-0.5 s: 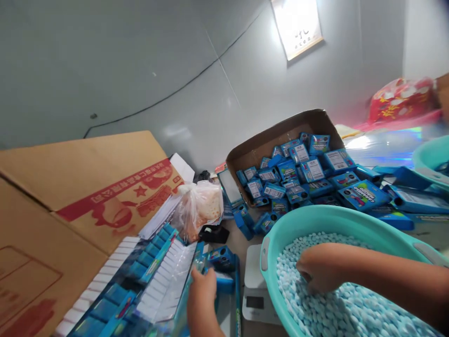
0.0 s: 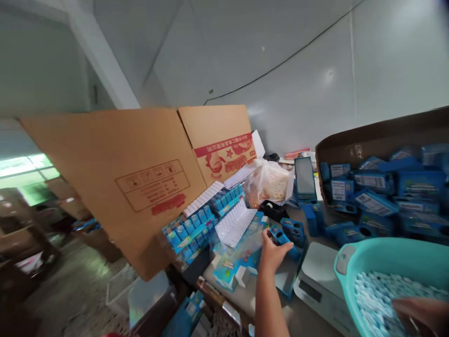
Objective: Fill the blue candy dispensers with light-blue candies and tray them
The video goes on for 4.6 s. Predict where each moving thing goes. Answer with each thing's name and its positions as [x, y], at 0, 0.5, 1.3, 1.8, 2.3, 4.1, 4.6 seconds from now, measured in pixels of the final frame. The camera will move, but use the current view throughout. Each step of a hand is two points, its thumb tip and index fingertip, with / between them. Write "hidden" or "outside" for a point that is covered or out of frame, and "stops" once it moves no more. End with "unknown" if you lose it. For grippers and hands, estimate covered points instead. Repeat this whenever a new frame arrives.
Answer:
blue candy dispenser: [277, 236] [287, 232] [288, 230] stops
blue candy dispenser: [344, 232] [344, 232] [344, 232] [344, 232] [352, 229] outside [394, 247]
left hand: [280, 234]/[272, 229] [292, 234]/[276, 224] [305, 239]/[276, 227] [336, 212]/[325, 202] [357, 239]/[352, 229] outside/[436, 239] [409, 245]/[384, 232]

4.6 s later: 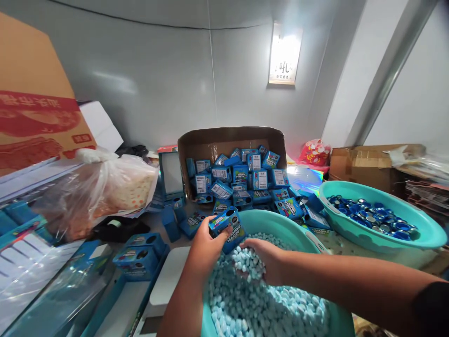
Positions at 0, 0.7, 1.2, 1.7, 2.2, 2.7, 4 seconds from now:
blue candy dispenser: [227, 229] [239, 243] [245, 248] [245, 249] [245, 249] [243, 247] [229, 233]
handful of light-blue candies: [248, 262] [259, 212] [260, 217] [259, 216] [256, 220] [248, 225] hidden
left hand: [232, 225]/[223, 219] [238, 254]/[239, 241] [244, 261]/[242, 249] [242, 263]/[242, 249] [242, 262]/[242, 249] [244, 259]/[242, 246] [235, 240]/[227, 225]
right hand: [239, 245]/[235, 259] [254, 201]/[251, 200] [257, 204]/[255, 204] [256, 202]/[255, 205] [254, 203]/[255, 209] [251, 201]/[259, 218] [240, 225]/[230, 229]

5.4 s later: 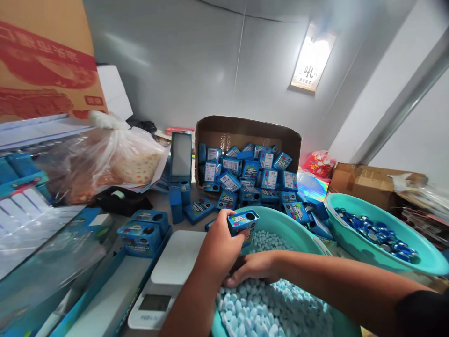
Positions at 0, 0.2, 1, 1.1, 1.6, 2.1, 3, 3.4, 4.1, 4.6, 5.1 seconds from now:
blue candy dispenser: [243, 225] [245, 227] [245, 227] [245, 225] [239, 219] [237, 215] [241, 225] [249, 232] [259, 245] stops
handful of light-blue candies: hidden hidden hidden hidden hidden hidden [251, 268] [281, 240] [277, 228] [277, 230] [273, 228]
left hand: [244, 231]/[237, 216] [245, 234]/[240, 218] [246, 234]/[240, 220] [246, 233]/[239, 220] [244, 226]/[234, 214] [245, 222]/[230, 210] [241, 235]/[234, 223] [243, 241]/[243, 228] [254, 259]/[254, 243] stops

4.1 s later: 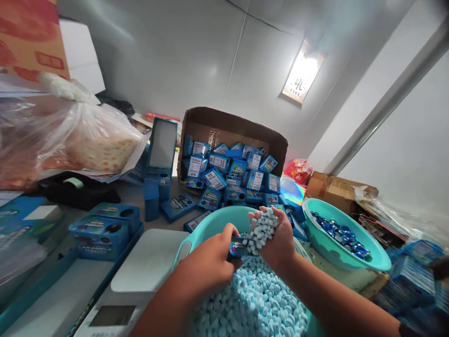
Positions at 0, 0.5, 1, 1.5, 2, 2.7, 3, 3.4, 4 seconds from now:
blue candy dispenser: [242, 247] [242, 248] [243, 246] [240, 240] [234, 227] [227, 222] [233, 217] [226, 214] [169, 200]
left hand: [237, 261]/[238, 245] [238, 264]/[239, 245] [237, 261]/[237, 242] [236, 250]/[234, 234] [232, 235]/[228, 220] [228, 229]/[221, 214] [237, 223]/[225, 208] [231, 212]/[216, 198] [181, 208]/[165, 192]
right hand: [269, 208]/[264, 209] [268, 209]/[264, 214] [264, 207]/[257, 213] [268, 204]/[244, 221] [242, 220]/[237, 211] [239, 227]/[232, 217] [241, 231]/[240, 211] [256, 217]/[260, 195] [213, 298]/[209, 262]

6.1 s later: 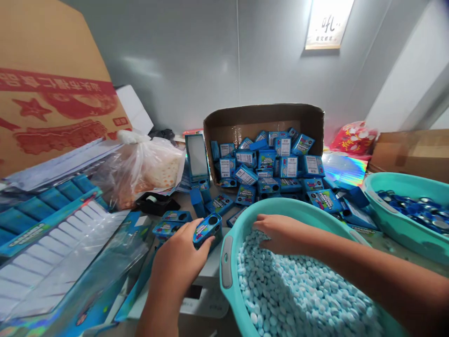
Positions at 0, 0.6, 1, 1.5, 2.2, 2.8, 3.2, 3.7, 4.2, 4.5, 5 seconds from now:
blue candy dispenser: [208, 231] [215, 222] [219, 227] [205, 238] [206, 243] stops
left hand: [208, 235]/[204, 219] [220, 239]/[227, 220] [222, 241]/[232, 223] [207, 234]/[195, 212] [143, 227]/[138, 216] [168, 220]/[166, 211] [178, 220]/[176, 208] [179, 221]/[181, 212] [173, 222]/[177, 213] [174, 220]/[177, 213] [164, 223]/[168, 215]

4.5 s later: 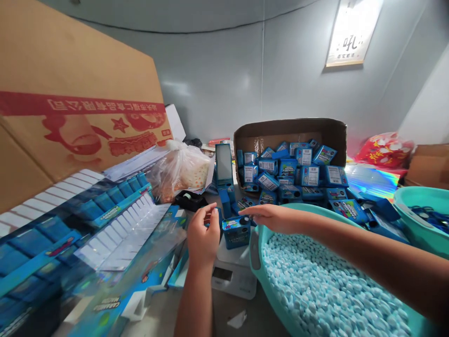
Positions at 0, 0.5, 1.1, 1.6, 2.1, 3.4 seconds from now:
blue candy dispenser: [236, 231] [236, 231] [236, 231] [216, 221] [201, 231] [204, 237]
left hand: [215, 209]/[215, 206] [210, 210]/[210, 206] [222, 211]/[223, 208] [214, 218]/[212, 207] [203, 222]/[201, 224] [183, 220]/[163, 211]
right hand: [256, 219]/[240, 218] [283, 270]/[270, 253] [291, 264]/[283, 258] [293, 264]/[282, 258] [290, 262]/[281, 258] [286, 186]/[288, 178]

